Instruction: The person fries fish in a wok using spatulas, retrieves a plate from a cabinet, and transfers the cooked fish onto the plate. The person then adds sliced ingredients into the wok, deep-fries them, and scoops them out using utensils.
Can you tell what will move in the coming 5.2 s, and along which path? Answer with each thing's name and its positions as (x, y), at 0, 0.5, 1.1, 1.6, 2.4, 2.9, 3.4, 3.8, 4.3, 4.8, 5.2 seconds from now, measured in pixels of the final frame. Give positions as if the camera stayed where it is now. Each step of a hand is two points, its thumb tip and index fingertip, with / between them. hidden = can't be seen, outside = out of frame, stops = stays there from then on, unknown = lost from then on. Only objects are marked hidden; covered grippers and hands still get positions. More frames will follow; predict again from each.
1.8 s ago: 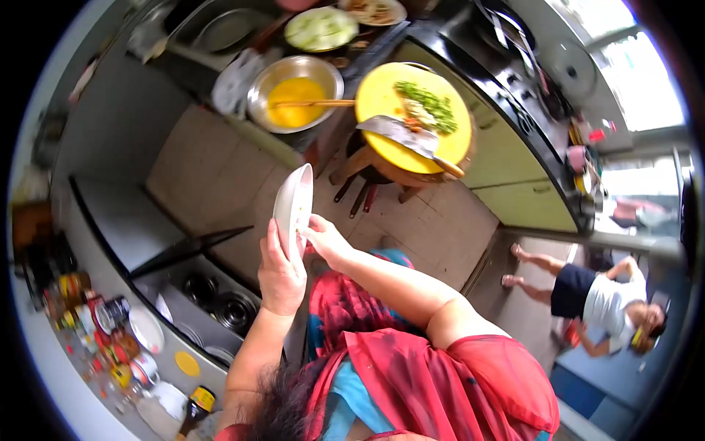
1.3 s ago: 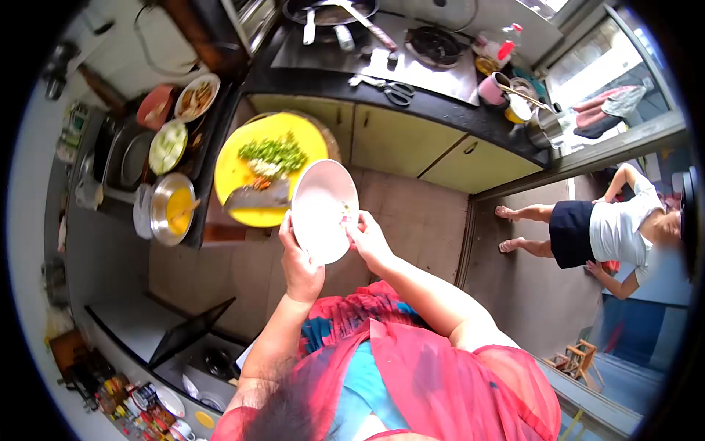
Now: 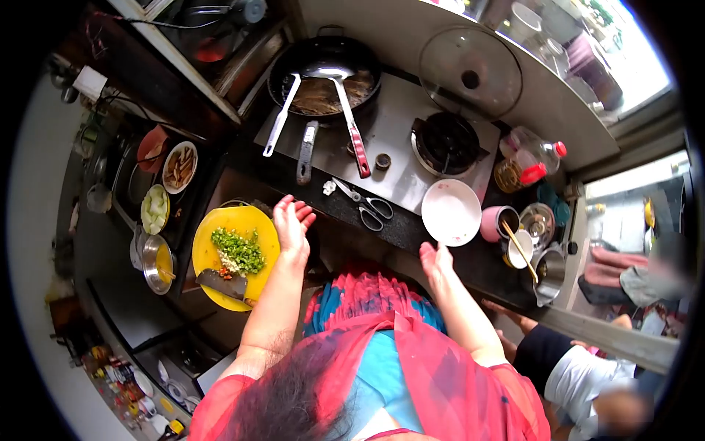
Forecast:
metal spatula: (283, 112) (284, 104) (263, 96) (272, 102) (287, 64) (289, 69) (265, 87) (254, 94) (245, 83) (243, 80) (253, 97)
perforated metal skimmer: (342, 94) (340, 83) (370, 54) (355, 89) (346, 90) (345, 89) (354, 89) (331, 101) (329, 101) (333, 95) (352, 75)
batch of small fried fish: (325, 96) (325, 96) (325, 96) (323, 91) (323, 91) (322, 84) (326, 93) (316, 95) (311, 93) (322, 84) (340, 64)
left hand: (292, 203)/(292, 196) (273, 140)/(263, 141) (240, 124)/(240, 137) (257, 135)/(257, 148) (278, 86)/(274, 95) (269, 97)/(267, 98) (233, 107)/(232, 119) (216, 114)/(222, 130) (207, 110)/(215, 124) (205, 110)/(215, 123) (215, 124)/(222, 137)
right hand: (438, 235)/(435, 238) (355, 144)/(368, 128) (413, 78)/(418, 85) (395, 90)/(393, 102) (369, 94)/(360, 102) (371, 97)/(365, 104) (400, 95)/(398, 106) (381, 105)/(378, 116) (374, 113)/(372, 122) (383, 104)/(378, 113) (389, 90)/(384, 98)

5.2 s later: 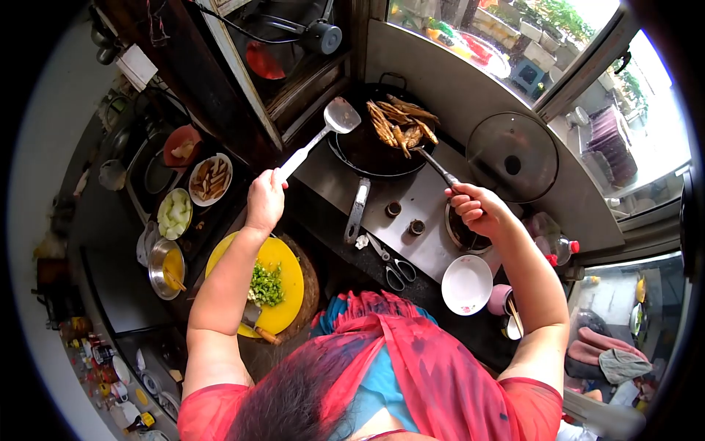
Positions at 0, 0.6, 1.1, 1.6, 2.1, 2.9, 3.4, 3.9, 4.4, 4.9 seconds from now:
metal spatula: (315, 141) (348, 161) (349, 171) stops
perforated metal skimmer: (420, 150) (427, 136) (415, 131) (398, 132) (393, 125) (409, 133) (447, 155) (465, 157) (454, 157) (451, 160)
batch of small fried fish: (401, 123) (408, 115) (393, 110) (376, 111) (371, 105) (385, 114) (425, 130) (445, 131) (432, 132) (430, 136)
white dish with red flower print: (210, 180) (210, 180) (210, 180) (210, 180) (211, 180) (264, 200) (342, 128) (361, 108) (340, 110) (351, 104)
brown and white tofu slices: (210, 180) (210, 180) (210, 180) (210, 180) (212, 180) (269, 201) (342, 130) (378, 142) stops
left hand: (278, 168)/(281, 183) (323, 181)/(331, 196) (340, 192)/(342, 198) (265, 197)/(271, 199) (217, 197)/(218, 193) (249, 224)/(247, 209) (327, 119)/(320, 112) (357, 103)/(353, 86) (325, 108)/(315, 99) (336, 105)/(338, 83)
right hand: (457, 184)/(451, 192) (474, 153)/(469, 162) (474, 144)/(465, 153) (463, 141)/(454, 151) (457, 137)/(446, 148) (465, 153)/(459, 163) (486, 182)/(478, 190) (500, 191)/(493, 198) (494, 191)/(487, 198) (490, 191)/(482, 198)

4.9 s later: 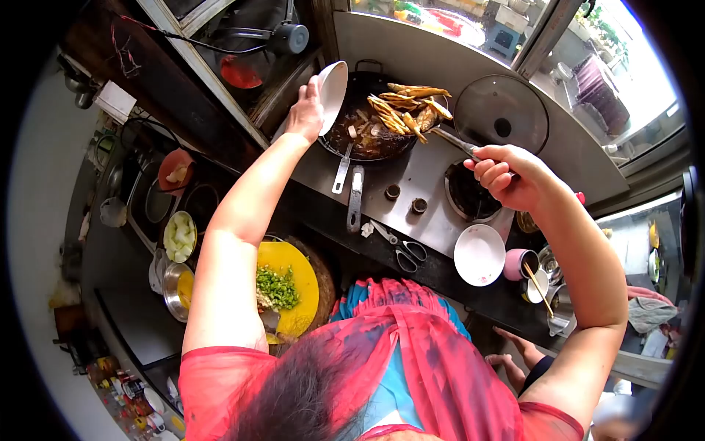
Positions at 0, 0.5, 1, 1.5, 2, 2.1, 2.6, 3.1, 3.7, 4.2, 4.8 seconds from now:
perforated metal skimmer: (434, 129) (434, 129) (401, 127) (388, 120) (388, 114) (390, 114) (390, 115) (386, 117) (399, 117) (413, 125) (441, 133)
batch of small fried fish: (409, 110) (407, 109) (373, 106) (361, 104) (363, 97) (365, 96) (365, 99) (361, 101) (374, 101) (389, 105) (414, 116)
white dish with red flower print: (331, 97) (313, 102) (243, 222) (216, 203) stops
left hand: (316, 101)/(314, 79) (292, 114)/(284, 108) (238, 241)/(233, 237) (219, 220)/(218, 219) (235, 205)/(227, 200) (235, 204)/(230, 200) (231, 205)/(228, 201) (228, 214)/(226, 209) (313, 132)/(319, 127) (298, 129)/(302, 117) (301, 289)/(299, 278)
right hand: (479, 152)/(473, 161) (481, 156)/(476, 165) (468, 140)/(459, 151) (455, 129)/(440, 140) (453, 125)/(439, 134) (453, 126)/(440, 134) (453, 128)/(440, 138) (447, 128)/(437, 138) (450, 137)/(445, 145) (451, 155)/(447, 164) (470, 151)/(467, 157)

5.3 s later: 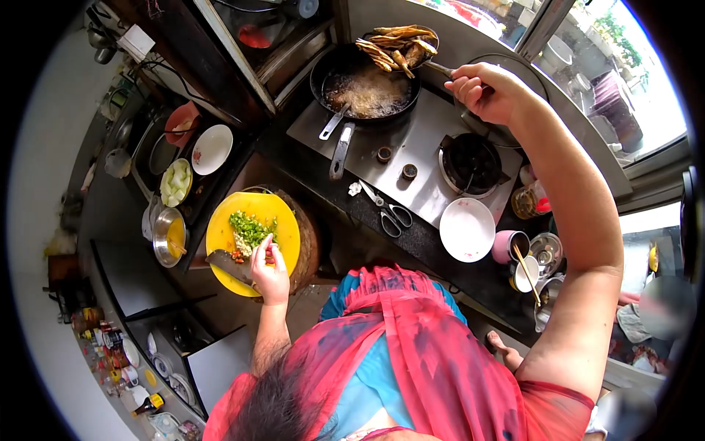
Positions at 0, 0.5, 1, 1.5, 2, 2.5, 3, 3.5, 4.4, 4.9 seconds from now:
white shallow bowl: (467, 229) (467, 229) (467, 229) (467, 229) (465, 232) (463, 230) (474, 231) (479, 213) (479, 209) (485, 203)
perforated metal skimmer: (424, 62) (411, 70) (456, 149) (497, 254) (505, 254) (512, 244) (522, 254) (553, 231) (555, 226) (544, 230)
batch of small fried fish: (398, 50) (383, 50) (444, 109) (504, 218) (511, 225) (489, 223) (505, 214) (509, 192) stops
left hand: (273, 248)/(272, 237) (273, 227)/(274, 215) (324, 213)/(329, 204) (437, 240)/(435, 223) (443, 231)/(444, 218) (441, 232)/(441, 219) (449, 227)/(448, 212) (443, 209)/(446, 187) (447, 194)/(458, 179) (449, 186)/(456, 174)
right hand: (454, 73)/(450, 81) (446, 87)/(439, 95) (489, 243)/(477, 247) (484, 328)/(478, 328) (486, 329)/(483, 331) (493, 328)/(495, 325) (506, 355)/(506, 352) (521, 358)/(520, 353) (532, 361)/(535, 353) (528, 369)/(531, 360)

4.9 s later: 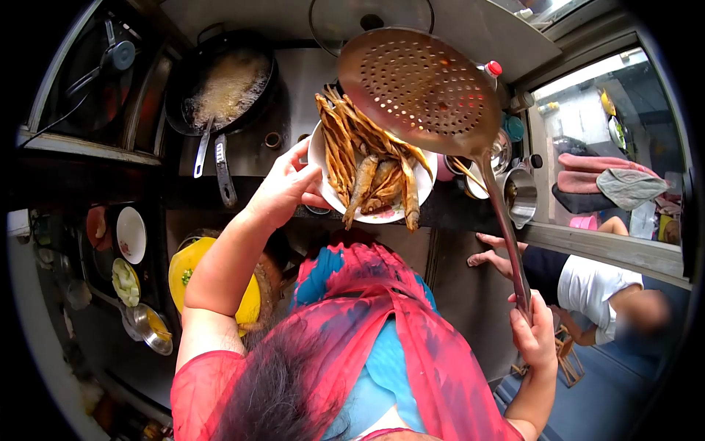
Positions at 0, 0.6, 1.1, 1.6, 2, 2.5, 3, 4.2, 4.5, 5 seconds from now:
white shallow bowl: (372, 164) (379, 162) (376, 182) (379, 171) (390, 165) (386, 160) stops
metal spatula: (205, 141) (205, 141) (205, 141) (205, 141) (205, 141) (205, 141) (186, 144) (158, 130) (160, 124) (167, 120)
perforated metal skimmer: (471, 148) (485, 148) (474, 171) (460, 149) (439, 135) (254, 68) (207, 77) (210, 95) (199, 111) (211, 89)
batch of small fried fish: (369, 158) (374, 158) (373, 180) (377, 168) (387, 161) (383, 157) stops
brown and white tofu slices: (229, 88) (229, 88) (229, 88) (229, 88) (229, 88) (229, 88) (229, 88) (189, 115) (205, 83) (204, 107)
left hand: (324, 164)/(331, 140) (330, 178)/(332, 144) (328, 188)/(331, 157) (355, 188)/(341, 169) (375, 182)/(364, 166) (224, 203)/(233, 196) (174, 164)/(180, 166) (139, 143)/(144, 149) (144, 131)/(150, 143) (150, 132)/(154, 143)
right hand: (514, 313)/(515, 301) (517, 317)/(511, 309) (510, 308)/(500, 305) (495, 280)/(485, 278) (481, 260)/(472, 258) (344, 180)/(334, 181) (271, 167)/(269, 166) (266, 166)/(271, 167) (249, 179)/(257, 180) (259, 158)/(267, 152)

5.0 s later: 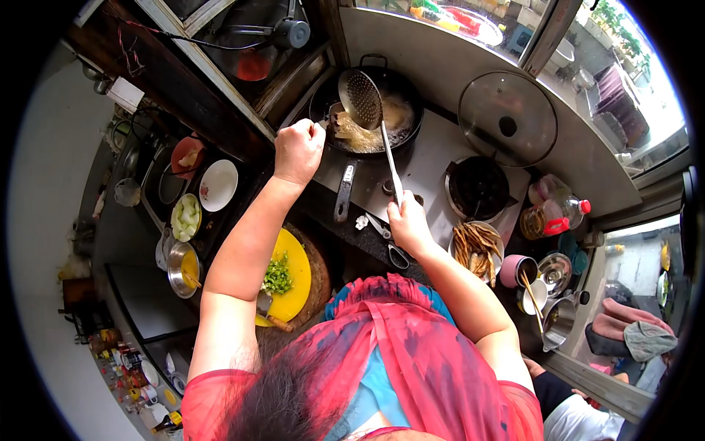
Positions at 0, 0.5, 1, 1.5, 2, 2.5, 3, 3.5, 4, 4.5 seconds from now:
metal spatula: (328, 121) (336, 114) (317, 115) (310, 111) (296, 122) (291, 135) (311, 148) (312, 151) (313, 152) (318, 147)
perforated metal skimmer: (379, 121) (378, 132) (368, 126) (385, 115) (356, 132) (368, 128) (376, 121) (369, 121) (371, 120) (376, 103)
brown and white tofu slices: (361, 130) (388, 120) (388, 120) (346, 119) (323, 116) stops
left hand: (319, 124)/(315, 134) (338, 124)/(334, 135) (302, 113)/(296, 127) (290, 104)/(288, 117) (275, 122)/(276, 133) (254, 159)/(264, 163) (270, 192)/(278, 191) (276, 200)/(280, 198) (277, 201)/(283, 199) (278, 202)/(288, 204)
right hand: (392, 201)/(398, 199) (382, 208)/(387, 209) (380, 213)/(384, 213) (405, 205)/(412, 200) (377, 213)/(378, 212) (384, 216)/(388, 216) (386, 215)/(388, 214) (379, 217)/(381, 216) (387, 208)/(389, 207) (418, 189)/(422, 181)

